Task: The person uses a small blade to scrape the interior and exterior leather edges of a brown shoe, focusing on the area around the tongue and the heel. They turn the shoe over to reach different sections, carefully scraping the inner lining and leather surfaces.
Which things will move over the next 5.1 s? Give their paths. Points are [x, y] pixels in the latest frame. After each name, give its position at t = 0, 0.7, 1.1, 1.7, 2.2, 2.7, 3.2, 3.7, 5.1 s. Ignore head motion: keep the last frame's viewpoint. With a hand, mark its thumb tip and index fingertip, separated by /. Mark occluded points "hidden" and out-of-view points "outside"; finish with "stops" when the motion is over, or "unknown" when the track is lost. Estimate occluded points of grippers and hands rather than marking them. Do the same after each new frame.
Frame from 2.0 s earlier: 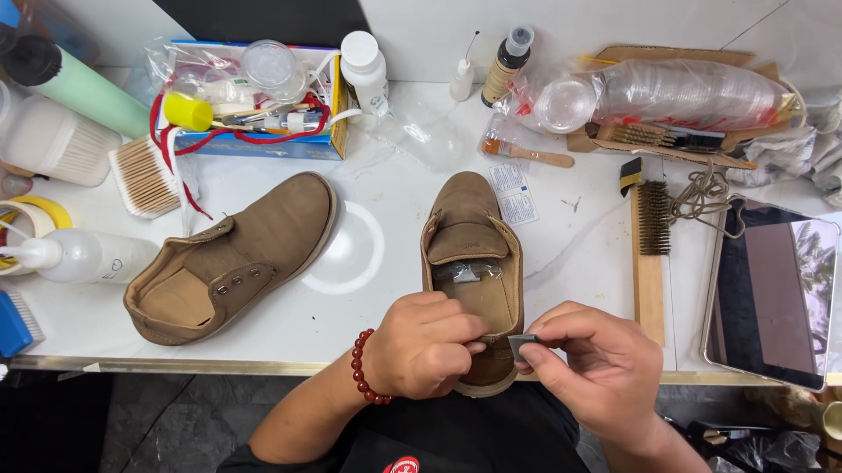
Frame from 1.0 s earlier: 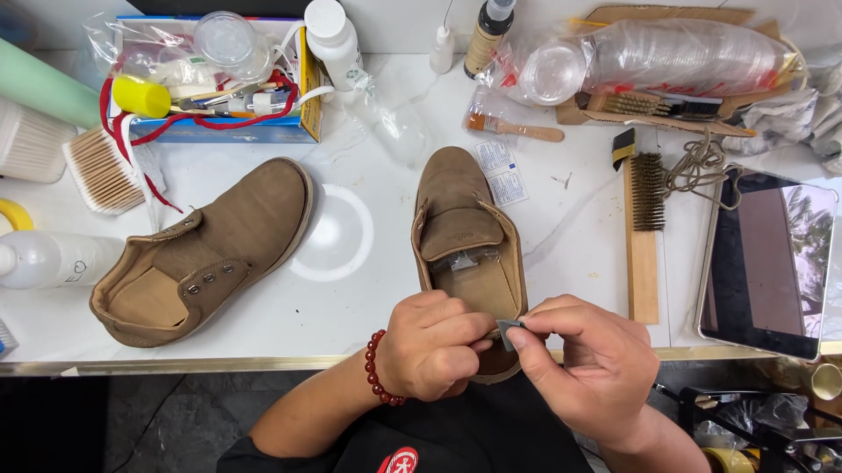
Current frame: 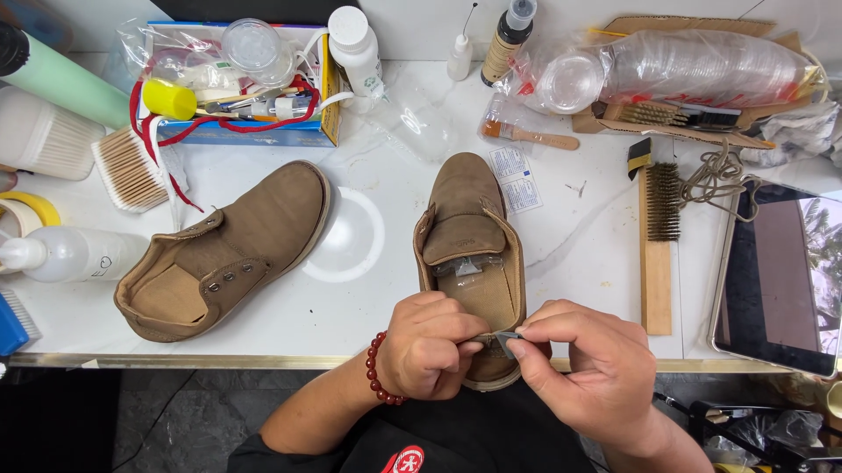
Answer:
brown suede shoe: [468, 258] [457, 259] [445, 258] [447, 253] [448, 253] [450, 254] [449, 257] stops
small gray blade: [508, 340] [511, 302] [504, 300] [477, 328] [489, 323] [488, 324] [491, 325] [482, 326] [483, 324]
left hand: [480, 330]/[454, 347] [442, 322]/[412, 323] [388, 321]/[363, 319] [440, 322]/[411, 319] [457, 324]/[425, 324] [454, 319]/[428, 315] [451, 311]/[429, 302] [453, 312]/[434, 295] [461, 315]/[445, 294]
right hand: [516, 337]/[529, 330] [513, 302]/[517, 288] [515, 297]/[523, 284] [484, 328]/[482, 322] [496, 331]/[489, 321] [503, 332]/[487, 324] [504, 335]/[488, 328] stops

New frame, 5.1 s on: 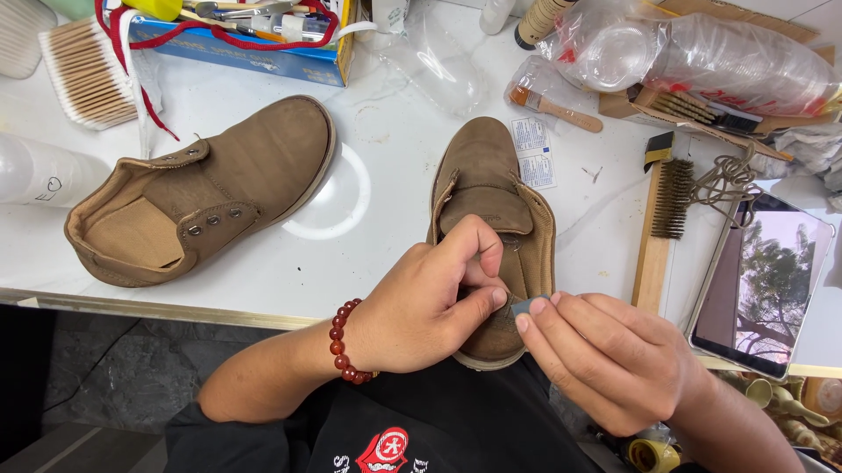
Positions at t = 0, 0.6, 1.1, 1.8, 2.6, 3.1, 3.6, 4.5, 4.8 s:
brown suede shoe: [491, 234] [490, 234] [490, 227] [490, 229] [491, 230] [461, 224] [436, 236] [463, 226] [466, 224]
small gray blade: [525, 307] [565, 280] [522, 305] [520, 303] [519, 309] [548, 296] [490, 340] [492, 322] [482, 297]
left hand: [498, 294]/[485, 270] [491, 295]/[476, 271] [475, 292]/[456, 271] [494, 296]/[473, 277] [494, 289]/[471, 270] [416, 292]/[392, 281] [420, 327]/[411, 308] [456, 305]/[465, 273] [457, 293]/[471, 280]
right hand: [543, 326]/[529, 312] [571, 292]/[565, 288] [533, 302]/[536, 283] [539, 310]/[527, 288] [549, 322]/[530, 296] [554, 292]/[555, 285] [494, 343]/[499, 329] [498, 324]/[506, 312] [494, 302]/[495, 286]

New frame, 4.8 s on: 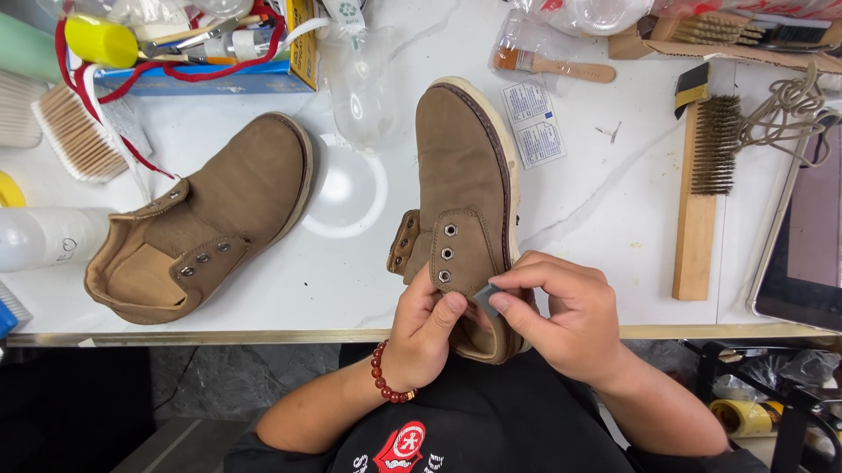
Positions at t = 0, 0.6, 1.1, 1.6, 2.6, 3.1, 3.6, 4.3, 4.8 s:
brown suede shoe: [463, 217] [469, 218] [478, 215] [482, 209] [484, 206] [485, 208] [478, 214] [494, 219] [516, 165]
small gray blade: [485, 297] [487, 296] [502, 256] [505, 283] [501, 286] [498, 290] [511, 270] [518, 190] [541, 193]
left hand: [457, 296]/[477, 274] [462, 303]/[481, 274] [451, 295]/[479, 259] [469, 292]/[490, 291] [485, 297]/[498, 289] [485, 298]/[496, 294] [473, 296]/[489, 289] [476, 268]/[483, 239] [499, 253]/[511, 223]
right hand: [500, 301]/[499, 285] [501, 299]/[502, 287] [514, 260]/[514, 251] [522, 280]/[526, 275] [511, 288]/[520, 275] [510, 289]/[517, 275] [526, 277]/[526, 274] [534, 194]/[534, 184] [548, 203]/[553, 188]

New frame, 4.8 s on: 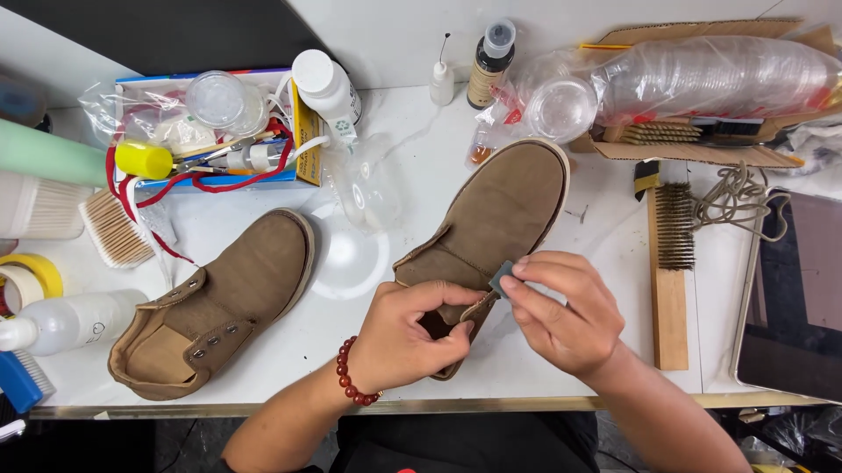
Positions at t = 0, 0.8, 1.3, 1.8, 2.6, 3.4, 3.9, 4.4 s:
brown suede shoe: [482, 247] [483, 239] [482, 237] [478, 233] [485, 225] stops
small gray blade: [501, 277] [493, 251] [492, 246] [481, 253] [489, 235] [490, 231] [488, 236] [462, 267]
left hand: [469, 330]/[480, 301] [468, 305]/[481, 277] [466, 303]/[479, 268] [463, 299]/[475, 261] [463, 296]/[475, 257] [458, 296]/[480, 244] stops
right hand: [510, 284]/[509, 276] [495, 262]/[491, 258] [491, 263]/[486, 255] [486, 273]/[479, 259] [500, 240]/[495, 235] [498, 237]/[495, 231] [495, 242]/[494, 235] [481, 273]/[474, 263]

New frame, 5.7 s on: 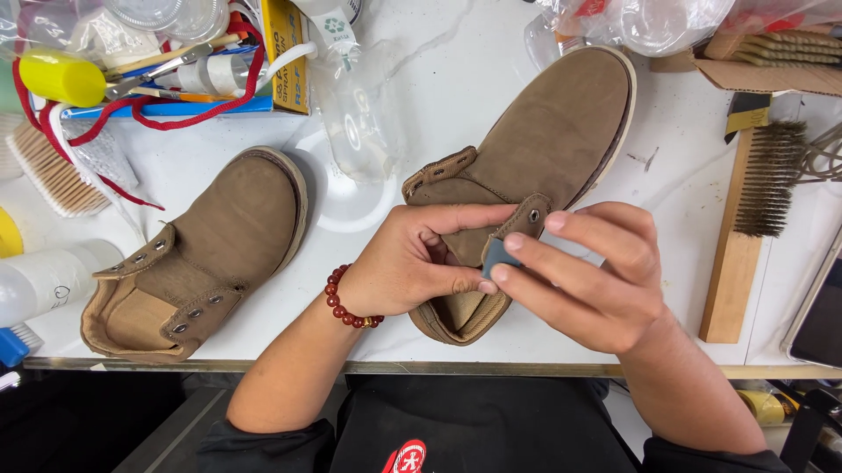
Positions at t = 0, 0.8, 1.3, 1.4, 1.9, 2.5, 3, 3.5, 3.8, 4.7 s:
brown suede shoe: [513, 188] [516, 184] [509, 188] [508, 185] [502, 187] [507, 178] [499, 184] [505, 185] [506, 190] [518, 229]
small gray blade: [497, 258] [516, 269] [512, 284] [508, 276] [499, 291] [516, 217] [532, 215] [530, 216] hidden hidden
left hand: [489, 285]/[511, 212] [502, 279]/[520, 222] [491, 267]/[504, 226] [490, 267]/[503, 224] [484, 261]/[498, 216] [497, 260]/[513, 207] [510, 270]/[508, 201] [510, 267]/[498, 239] [514, 271]/[494, 247] [454, 262]/[416, 264]
right hand: [506, 264]/[503, 265] [531, 272]/[530, 244] [522, 283]/[532, 263] [521, 280]/[531, 260] [509, 284]/[518, 271] [535, 220]/[544, 201] [545, 222]/[556, 225] [548, 228]/[545, 231] [599, 192]/[595, 203] [609, 250]/[626, 242]

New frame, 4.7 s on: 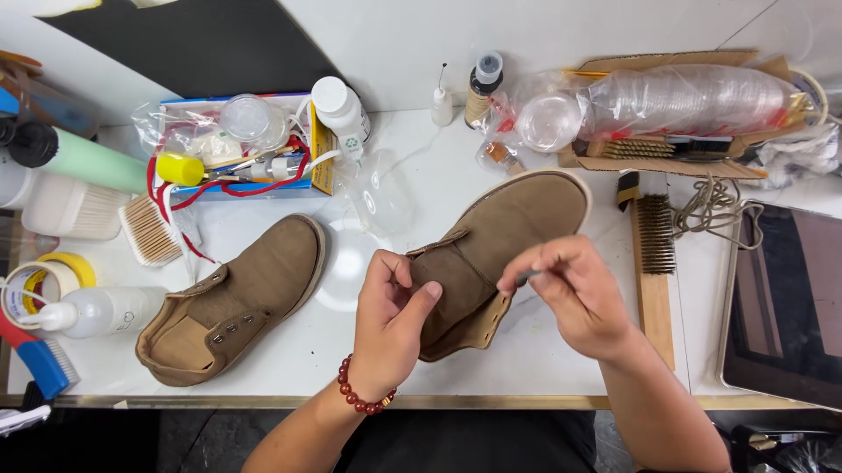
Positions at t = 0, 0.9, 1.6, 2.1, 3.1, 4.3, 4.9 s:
brown suede shoe: [476, 263] [484, 317] [478, 303] [481, 287] [479, 284] [482, 286] [481, 291]
small gray blade: hidden [502, 292] [491, 273] [490, 282] [492, 289] [502, 278] [481, 285]
left hand: [435, 287]/[409, 287] [463, 309]/[448, 290] [473, 301]/[484, 285] [470, 299]/[483, 280] [478, 313]/[491, 281] [467, 299]/[484, 278] [468, 295]/[488, 282]
right hand: [536, 274]/[543, 266] [515, 292]/[502, 282] [495, 279]/[500, 257] [492, 282]/[497, 268] [495, 287]/[501, 274] [505, 276]/[513, 263] [485, 285]/[489, 272]

